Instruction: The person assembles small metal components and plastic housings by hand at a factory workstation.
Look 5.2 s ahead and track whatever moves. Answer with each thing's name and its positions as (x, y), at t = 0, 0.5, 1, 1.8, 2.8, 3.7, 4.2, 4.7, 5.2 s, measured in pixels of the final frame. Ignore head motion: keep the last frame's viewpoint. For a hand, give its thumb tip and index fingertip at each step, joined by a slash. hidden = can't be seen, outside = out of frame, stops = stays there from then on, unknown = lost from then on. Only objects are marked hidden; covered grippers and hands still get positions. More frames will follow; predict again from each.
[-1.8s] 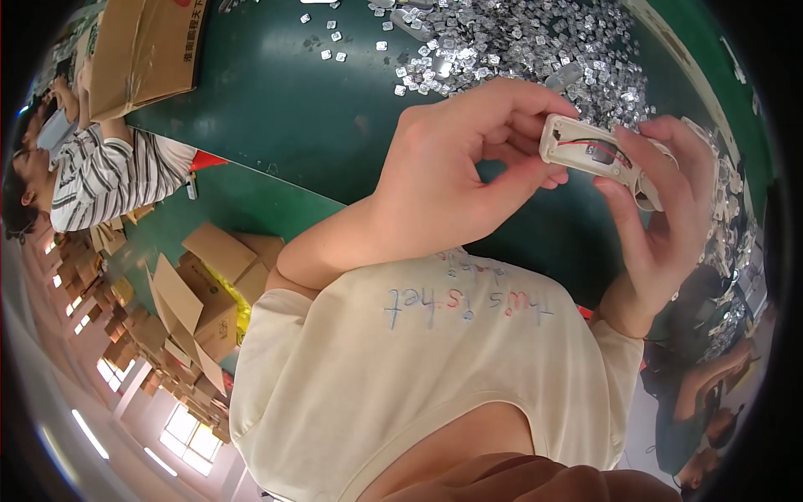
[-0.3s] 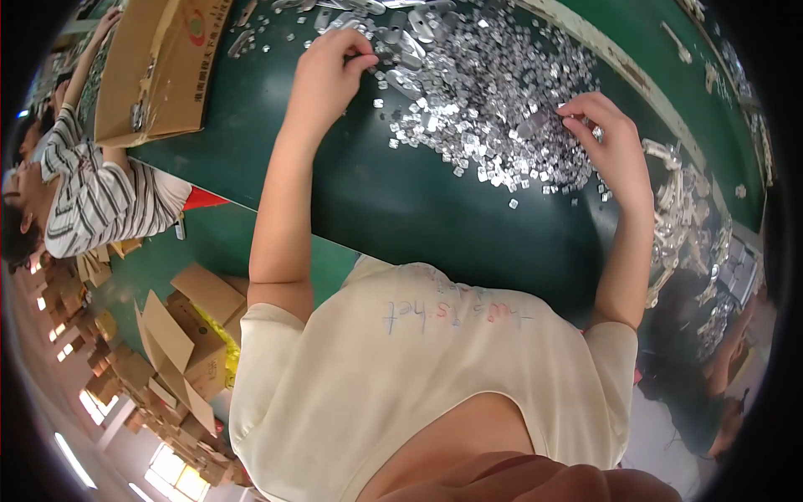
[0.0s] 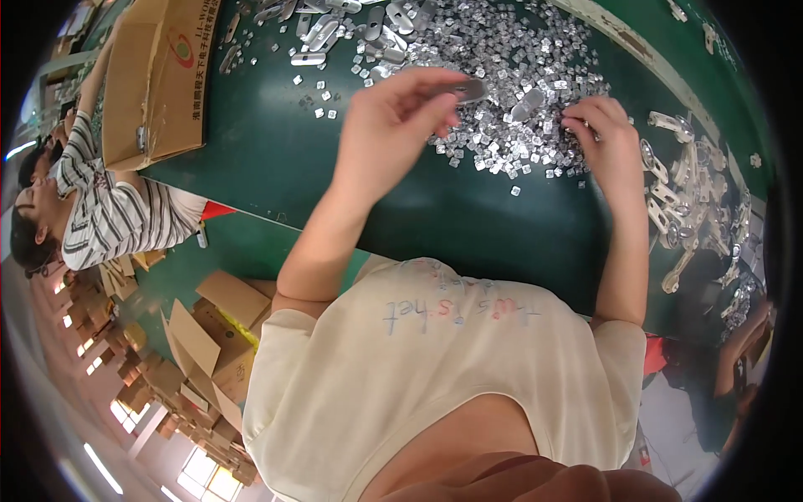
white plastic housing with motor and wires: hidden hidden hidden outside (557, 165) outside hidden hidden hidden
oblong silver cover plate: (457, 92) (518, 129) (547, 168) (459, 128) (540, 162) hidden hidden hidden hidden
oblong silver cover plate: hidden hidden hidden hidden hidden hidden (390, 80) (423, 77) (507, 116)
small square silver button: hidden (577, 163) (554, 170) (463, 129) hidden hidden hidden hidden hidden
small square silver button: hidden hidden hidden hidden hidden hidden hidden (555, 97) (575, 157)
left hand: (447, 97)/(454, 79) (506, 133)/(508, 109) (533, 181)/(541, 144) (450, 142)/(453, 111) (504, 180)/(518, 138) (421, 79)/(392, 50) (384, 92)/(374, 77) (435, 85)/(428, 69) (503, 125)/(500, 79)
right hand: (572, 121)/(573, 111) (581, 172)/(578, 128) (572, 181)/(570, 155) outside (551, 188)/(564, 144) outside (561, 118)/(556, 98) (564, 117)/(560, 102) (578, 166)/(574, 138)

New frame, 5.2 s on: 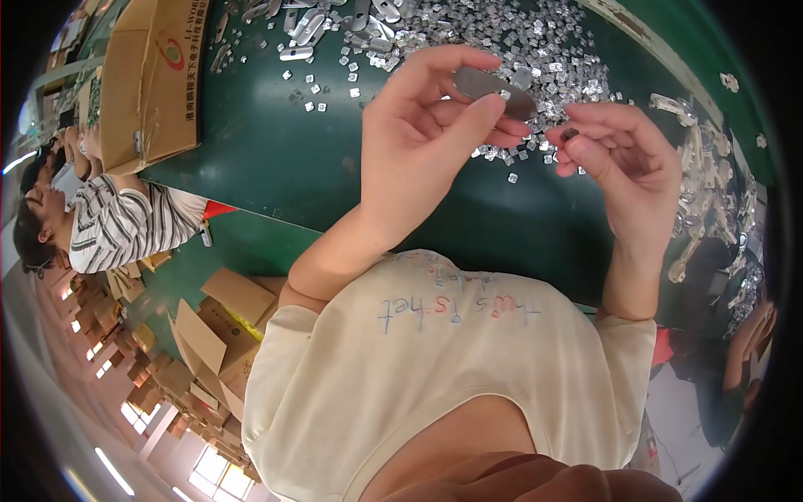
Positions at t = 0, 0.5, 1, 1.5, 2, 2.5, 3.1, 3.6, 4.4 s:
white plastic housing with motor and wires: hidden hidden hidden outside outside (546, 42) (429, 127) (463, 142) hidden
oblong silver cover plate: (494, 94) (541, 130) (467, 88) (444, 96) (445, 99) (381, 65) (484, 116) hidden hidden
small square silver button: (570, 134) (549, 133) (470, 88) (447, 96) (448, 99) (386, 63) hidden hidden hidden
thin silver plastic sprue: hidden hidden hidden hidden outside (389, 167) stops
left hand: (490, 103)/(486, 57) (516, 140)/(526, 102) (452, 106)/(451, 75) (434, 111)/(431, 86) (437, 120)/(432, 85) (389, 78)/(382, 53) (449, 136)/(457, 93) (466, 136)/(472, 109) (373, 175)/(353, 138)
right hand: (574, 145)/(567, 114) (555, 140)/(559, 108) outside outside outside (546, 65)/(550, 38) (506, 134)/(494, 90) (508, 155)/(512, 111) outside

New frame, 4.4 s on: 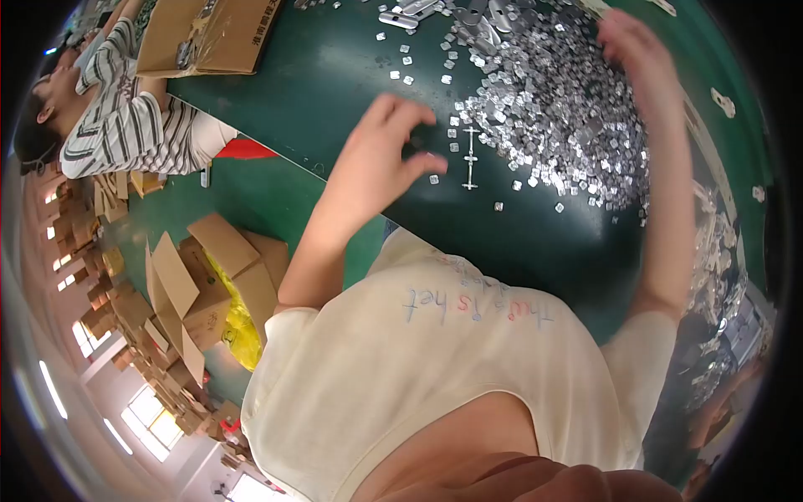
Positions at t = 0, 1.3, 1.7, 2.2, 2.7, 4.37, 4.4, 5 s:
oblong silver cover plate: hidden hidden (591, 120) (582, 127) (569, 140) (594, 150) (594, 154) (599, 170)
small square silver button: hidden hidden hidden hidden (633, 147) (604, 159) (605, 163) (603, 177)
left hand: (437, 160)/(431, 117) (449, 90)/(456, 73) (569, 125)/(583, 112) (578, 124)/(582, 115) (572, 139)/(579, 104) (584, 161)/(590, 150) (586, 163)/(592, 152) (587, 171)/(596, 163)
right hand: (608, 38)/(599, 24) (571, 125)/(550, 91) (606, 134)/(607, 121) (615, 166)/(631, 147) (639, 155)/(630, 140) (608, 177)/(614, 164) (608, 182)/(614, 168) (616, 192)/(625, 180)

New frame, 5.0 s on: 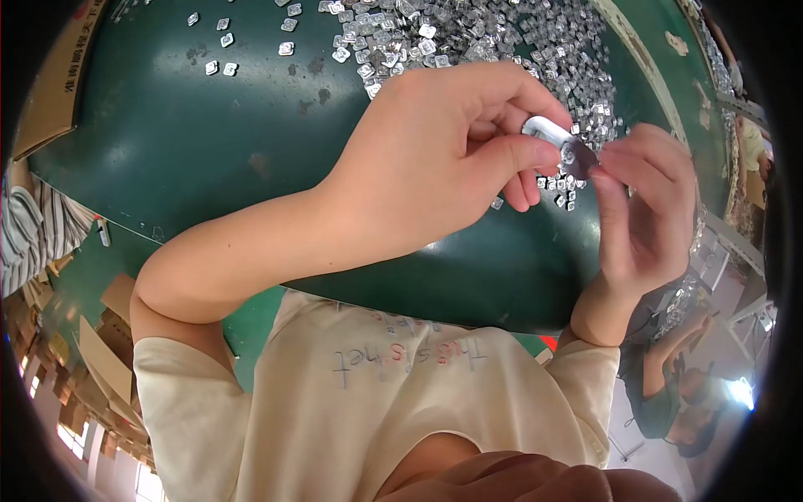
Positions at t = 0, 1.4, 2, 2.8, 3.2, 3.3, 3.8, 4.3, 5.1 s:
white plastic housing with motor and wires: hidden hidden hidden (580, 168) (569, 165) (569, 163) outside hidden hidden
oblong silver cover plate: (561, 146) (529, 94) (526, 78) (578, 165) hidden hidden hidden hidden hidden
small square silver button: (568, 156) (535, 94) (532, 78) hidden hidden hidden hidden hidden hidden
left hand: (543, 151)/(554, 135) (523, 118)/(523, 87) (512, 102)/(514, 69) (526, 173)/(555, 130) (517, 155)/(534, 123) (518, 145)/(538, 113) outside outside (545, 83)/(548, 69)
right hand: (587, 173)/(605, 158) (605, 0)/outside unknown

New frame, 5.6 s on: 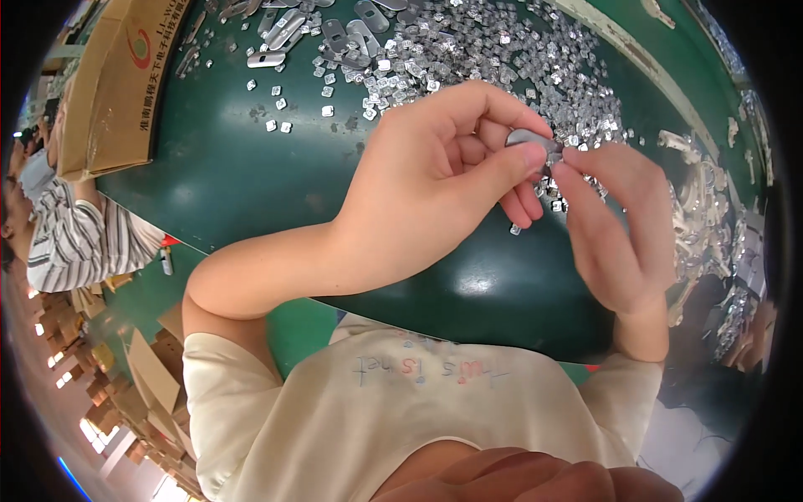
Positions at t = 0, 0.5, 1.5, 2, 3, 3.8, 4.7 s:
white plastic housing with motor and wires: hidden hidden (579, 132) (569, 148) hidden hidden hidden
oblong silver cover plate: (537, 146) (504, 79) (576, 131) (560, 147) hidden hidden hidden
oblong silver cover plate: hidden hidden hidden hidden outside (513, 90) (527, 120)
small square silver button: (552, 153) (511, 83) hidden hidden hidden hidden hidden
left hand: (537, 153)/(545, 133) (500, 89)/(510, 70) (528, 143)/(543, 106) (527, 144)/(527, 120) (382, 6)/outside (518, 98)/(522, 64) (513, 124)/(500, 102)
right hand: (573, 201)/(576, 168) outside (594, 161)/(603, 114) (561, 169)/(578, 124) (549, 107)/(545, 80) (573, 148)/(561, 119) (575, 152)/(578, 112)

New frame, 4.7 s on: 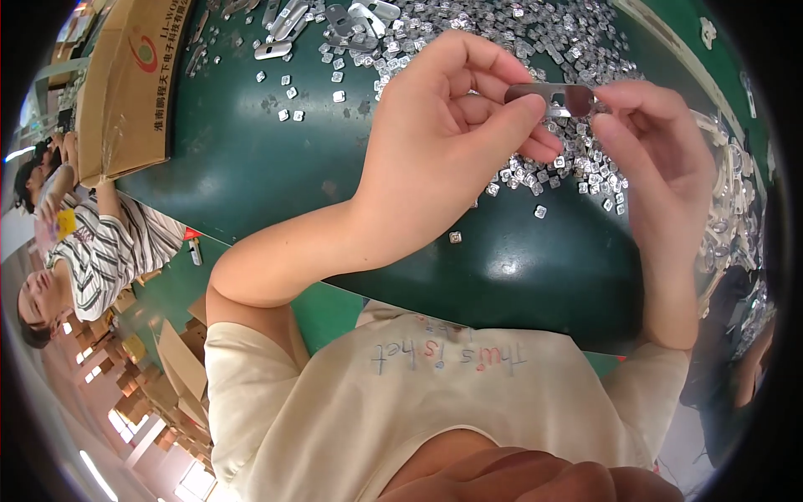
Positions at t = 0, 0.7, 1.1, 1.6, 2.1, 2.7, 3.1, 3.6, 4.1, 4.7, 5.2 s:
white plastic housing with motor and wires: hidden hidden hidden outside (693, 118) (612, 134) (597, 128) hidden hidden hidden hidden
oblong silver cover plate: (551, 100) (578, 118) (473, 19) (508, 39) (573, 100) hidden hidden hidden hidden hidden hidden
oblong silver cover plate: hidden hidden hidden hidden hidden hidden hidden hidden hidden (539, 71) (568, 103)
small square silver button: (600, 108) (592, 115) (479, 17) (528, 53) (579, 103) hidden hidden hidden hidden hidden hidden
small square silver button: hidden hidden hidden hidden hidden hidden hidden hidden (559, 81) (590, 91) (574, 108)
left hand: (536, 106)/(521, 81) (562, 140)/(547, 111) (477, 26)/(472, 14) (490, 30)/(501, 32) (553, 113)/(557, 79) (573, 142)/(570, 90) (556, 116)/(541, 87) outside outside (513, 68)/(515, 47) (556, 115)/(560, 83)
right hand: (603, 135)/(605, 92) (598, 135)/(594, 74) outside outside (690, 146)/(711, 84) (621, 170)/(635, 111) (588, 153)/(612, 112) outside (574, 87)/(572, 70) (603, 101)/(584, 56) (592, 116)/(594, 74)

